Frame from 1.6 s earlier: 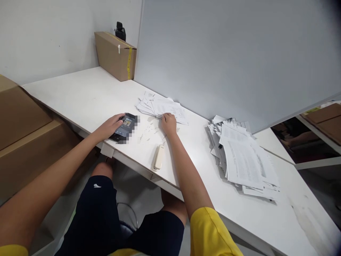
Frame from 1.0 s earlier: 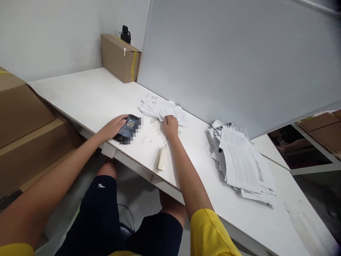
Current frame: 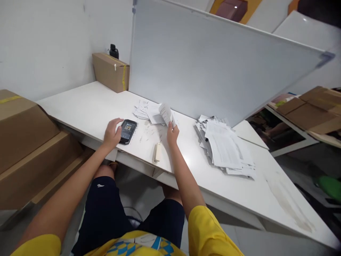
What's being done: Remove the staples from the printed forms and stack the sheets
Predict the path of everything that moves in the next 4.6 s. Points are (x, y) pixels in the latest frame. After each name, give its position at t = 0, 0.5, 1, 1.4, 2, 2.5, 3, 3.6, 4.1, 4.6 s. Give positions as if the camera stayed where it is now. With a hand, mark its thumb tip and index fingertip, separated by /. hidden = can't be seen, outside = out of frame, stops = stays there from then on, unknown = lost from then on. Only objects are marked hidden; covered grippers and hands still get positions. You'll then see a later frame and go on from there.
printed form with tables: (166, 114) (179, 114) (215, 159) (199, 176) (213, 163) (203, 166) (179, 196) (174, 188) (175, 184) (182, 185)
left hand: (125, 125)/(126, 118) (174, 118)/(176, 112) (199, 155)/(197, 151) (186, 159)/(194, 153) (188, 162)/(183, 145) (182, 155)/(185, 145) (155, 188)/(149, 166) (152, 185)/(153, 170) (160, 172)/(164, 159) (157, 169)/(164, 161)
right hand: (172, 121)/(169, 124) (170, 146)/(180, 131) (227, 170)/(228, 163) (221, 177)/(229, 175) (245, 184)/(252, 180) (218, 174)/(216, 168) (197, 207)/(194, 191) (194, 195)/(192, 182) (194, 191)/(194, 179) (196, 193)/(200, 182)

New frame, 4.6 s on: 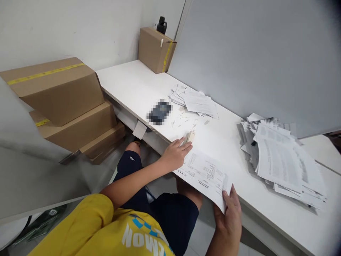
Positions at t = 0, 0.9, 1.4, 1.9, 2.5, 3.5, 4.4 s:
printed form with tables: (205, 176) (273, 161) (278, 149) (271, 145) stops
printed form with text lines: hidden hidden (201, 99) (205, 104) (215, 107) (206, 107) (217, 101)
left hand: (183, 152)/(192, 147) (203, 114)/(207, 108) (192, 108)/(195, 106) (191, 109)/(197, 108) (193, 107)/(196, 107) (199, 102)/(195, 98) (205, 100)/(205, 90)
right hand: (222, 188)/(228, 180) (280, 187)/(316, 196) (274, 166)/(301, 177) (229, 142)/(237, 132) (212, 120)/(209, 115) (211, 118)/(204, 108) (223, 117)/(234, 108)

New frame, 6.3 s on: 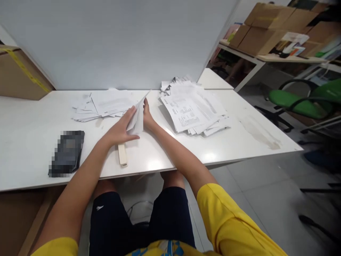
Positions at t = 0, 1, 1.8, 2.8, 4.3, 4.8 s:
printed form with text lines: (139, 116) (131, 104) (130, 101) (134, 105) (158, 171) (157, 173)
left hand: (141, 137)/(136, 106) (113, 111)/(116, 104) (114, 108)/(109, 105) (118, 109)/(119, 105) (129, 157)/(134, 142) (129, 158)/(136, 151)

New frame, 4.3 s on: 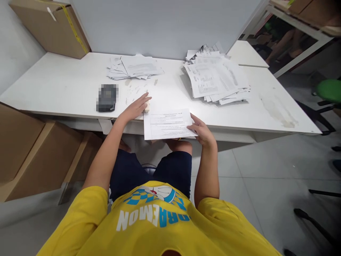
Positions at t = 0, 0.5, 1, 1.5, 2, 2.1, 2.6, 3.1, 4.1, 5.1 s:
printed form with text lines: (168, 124) (168, 124) (168, 124) (169, 124) (171, 126) (170, 127) (170, 126) (170, 127) hidden (204, 76)
printed form with bold headings: hidden hidden hidden hidden hidden hidden hidden hidden (143, 65) (148, 71)
left hand: (149, 103)/(153, 97) (149, 105)/(153, 106) (149, 104)/(152, 103) (151, 105)/(156, 99) (152, 105)/(157, 98) (152, 106)/(156, 99) (152, 108)/(155, 100) (151, 109)/(154, 102) (142, 78)/(138, 66) (141, 80)/(147, 80)

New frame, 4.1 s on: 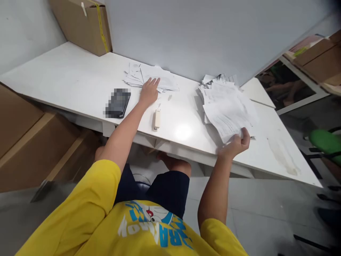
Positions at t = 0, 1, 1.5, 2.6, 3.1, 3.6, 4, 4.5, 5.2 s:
printed form with bold headings: (163, 78) (165, 85) (170, 88) (174, 87) (188, 84) (178, 83) (176, 87) (169, 84) hidden
left hand: (158, 90)/(157, 78) (156, 92)/(161, 93) (168, 96)/(170, 98) (161, 89)/(165, 78) (151, 81)/(157, 79) (166, 79)/(168, 79) (167, 85)/(165, 85) (156, 73)/(155, 81) unknown

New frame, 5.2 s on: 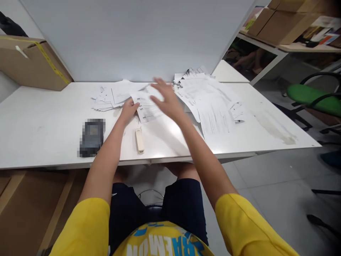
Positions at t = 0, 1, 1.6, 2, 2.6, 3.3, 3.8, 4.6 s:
printed form with text lines: (216, 117) (208, 95) stops
printed form with bold headings: hidden (139, 97) (148, 95) (148, 95) (160, 105) (173, 169) (174, 168) (172, 164)
right hand: (148, 99)/(148, 88) (189, 91)/(197, 85) (165, 97)/(164, 88) (166, 95)/(163, 93) (177, 109)/(176, 106) (195, 175)/(191, 166) (194, 173)/(191, 163) (192, 168)/(189, 160)

